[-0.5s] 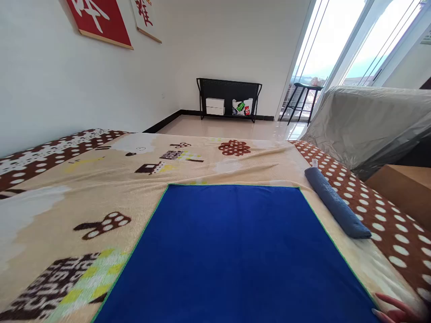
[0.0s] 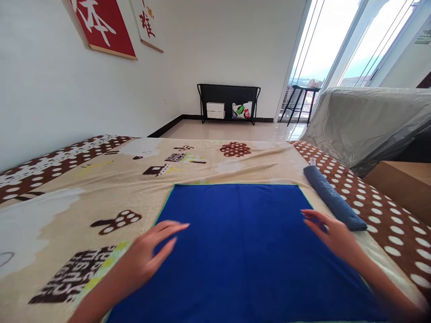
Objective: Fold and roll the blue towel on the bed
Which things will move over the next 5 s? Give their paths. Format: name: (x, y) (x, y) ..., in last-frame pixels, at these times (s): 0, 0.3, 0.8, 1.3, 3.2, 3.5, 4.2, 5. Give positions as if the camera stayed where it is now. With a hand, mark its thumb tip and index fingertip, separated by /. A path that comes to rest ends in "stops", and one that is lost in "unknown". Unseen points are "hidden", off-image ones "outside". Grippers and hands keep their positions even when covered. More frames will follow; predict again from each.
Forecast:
left hand: (180, 238)/(190, 225) (243, 197)/(240, 187) (193, 191)/(188, 184) (184, 191)/(178, 185) unknown
right hand: (305, 222)/(302, 214) (230, 193)/(231, 185) (279, 190)/(278, 184) (288, 189)/(292, 184) unknown

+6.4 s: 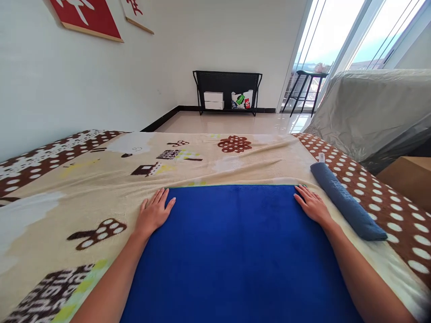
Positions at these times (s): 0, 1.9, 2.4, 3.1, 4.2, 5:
blue towel with green trim: (237, 253) (241, 253) (251, 237) (284, 184) (248, 238) (244, 247)
left hand: (174, 200)/(169, 190) (240, 188)/(237, 182) unknown

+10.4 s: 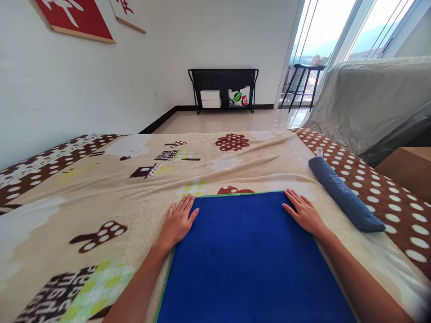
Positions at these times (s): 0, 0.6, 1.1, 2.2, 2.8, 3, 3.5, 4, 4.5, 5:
left hand: (197, 211)/(195, 197) outside/(254, 311) outside (160, 317)/(167, 313) (175, 312)/(175, 309) (174, 317)/(185, 305) outside outside outside/(192, 322) outside/(168, 315)
right hand: (285, 207)/(285, 191) outside/(255, 290) outside/(330, 308) (346, 305)/(341, 293) (326, 298)/(331, 286) (324, 316)/(310, 298) outside/(302, 300) outside/(242, 316) outside/(323, 305) (350, 320)/(334, 297)

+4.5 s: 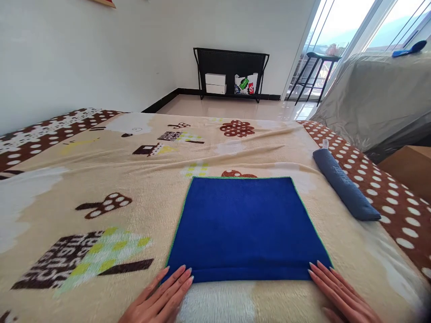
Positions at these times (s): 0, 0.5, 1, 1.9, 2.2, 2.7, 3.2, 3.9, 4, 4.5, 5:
blue towel with green trim: (245, 230) (246, 231) (247, 228) (247, 222) stops
left hand: (175, 301)/(195, 283) (158, 287)/(172, 275) (159, 276)/(168, 269) (202, 274)/(214, 255) (215, 271)/(226, 255) (177, 265)/(182, 258) (221, 273)/(236, 255) (226, 271)/(232, 245) (244, 270)/(251, 245) (178, 258)/(185, 237) (176, 266)/(192, 251)
right hand: (325, 306)/(314, 276) (336, 290)/(325, 272) (335, 273)/(327, 264) (285, 273)/(276, 252) (265, 278)/(260, 255) (264, 279)/(256, 254) (236, 283)/(230, 255) (270, 272)/(268, 245) (251, 271)/(245, 245) (312, 261)/(309, 236) (317, 262)/(309, 249)

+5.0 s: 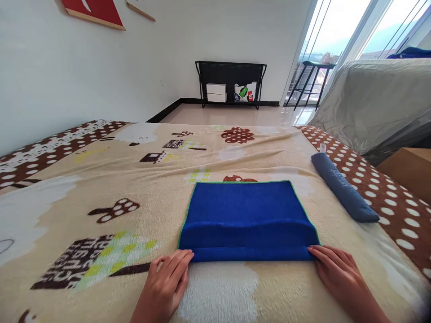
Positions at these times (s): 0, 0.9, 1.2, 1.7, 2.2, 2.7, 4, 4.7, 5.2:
blue towel with green trim: (246, 223) (246, 231) (247, 228) (246, 229) (246, 228) (246, 226) (244, 238) (244, 238) (244, 255)
left hand: (182, 266)/(197, 252) (201, 267)/(215, 254) (225, 271)/(232, 248) (239, 271)/(251, 246) (184, 259)/(193, 238) (185, 261)/(199, 250) (225, 269)/(237, 245) (184, 284)/(199, 266) (181, 275)/(193, 273)
right hand: (318, 263)/(309, 250) (302, 260)/(291, 247) (269, 272)/(261, 248) (251, 267)/(245, 242) (308, 257)/(307, 234) (310, 251)/(300, 245) (257, 266)/(252, 243) (317, 273)/(306, 256) (310, 260)/(304, 263)

